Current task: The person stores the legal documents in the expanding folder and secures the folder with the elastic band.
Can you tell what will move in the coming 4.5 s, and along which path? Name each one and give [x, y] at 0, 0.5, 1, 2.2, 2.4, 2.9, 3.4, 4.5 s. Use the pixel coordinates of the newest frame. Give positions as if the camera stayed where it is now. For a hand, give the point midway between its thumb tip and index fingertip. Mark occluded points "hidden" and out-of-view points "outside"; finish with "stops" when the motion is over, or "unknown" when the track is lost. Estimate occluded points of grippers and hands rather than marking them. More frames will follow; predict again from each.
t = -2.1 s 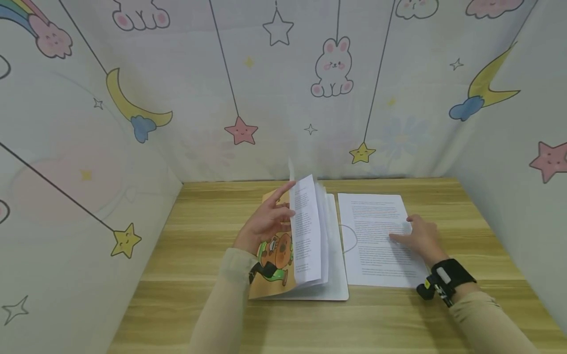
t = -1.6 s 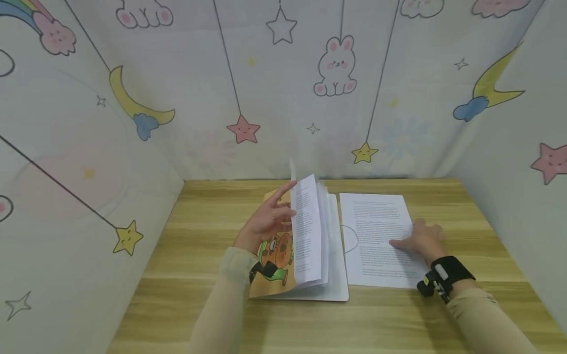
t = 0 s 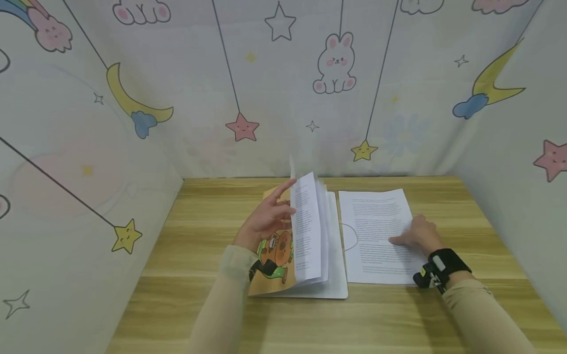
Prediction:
white printed documents: [379, 235] [379, 235] [380, 235] [384, 238] [386, 237] [390, 234] [397, 229] [392, 220]
right hand: [399, 232] [396, 234] [397, 233] [408, 232] [409, 232] [411, 231] [419, 229] [411, 219]

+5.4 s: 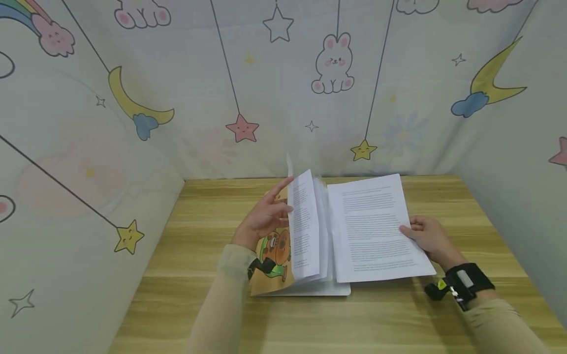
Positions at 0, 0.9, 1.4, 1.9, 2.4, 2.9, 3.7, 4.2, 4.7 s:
white printed documents: [375, 228] [377, 224] [370, 227] [361, 230] [356, 229] [359, 228] [349, 231] [344, 234] [342, 233]
right hand: [393, 225] [393, 221] [388, 221] [380, 223] [377, 219] [379, 220] [368, 222] [358, 224] [352, 225]

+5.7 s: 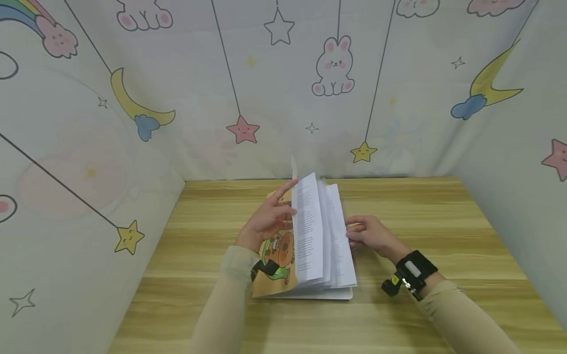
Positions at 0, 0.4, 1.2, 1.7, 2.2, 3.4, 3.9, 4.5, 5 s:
left hand: [293, 195] [293, 195] [294, 195] [295, 196] [301, 199] [324, 213] [328, 219] [331, 225] [329, 226]
right hand: [339, 228] [335, 229] [329, 231] [329, 232] [333, 232] [344, 227] [347, 228] [348, 229] [353, 227]

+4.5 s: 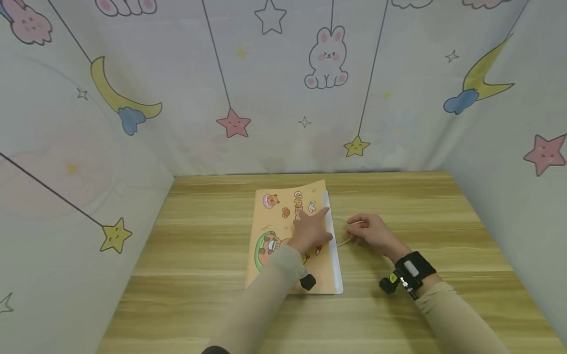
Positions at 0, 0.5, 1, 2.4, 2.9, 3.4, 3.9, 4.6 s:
left hand: [324, 221] [322, 222] [308, 223] [295, 234] stops
right hand: [341, 224] [346, 223] [351, 222] [320, 226] [310, 230] stops

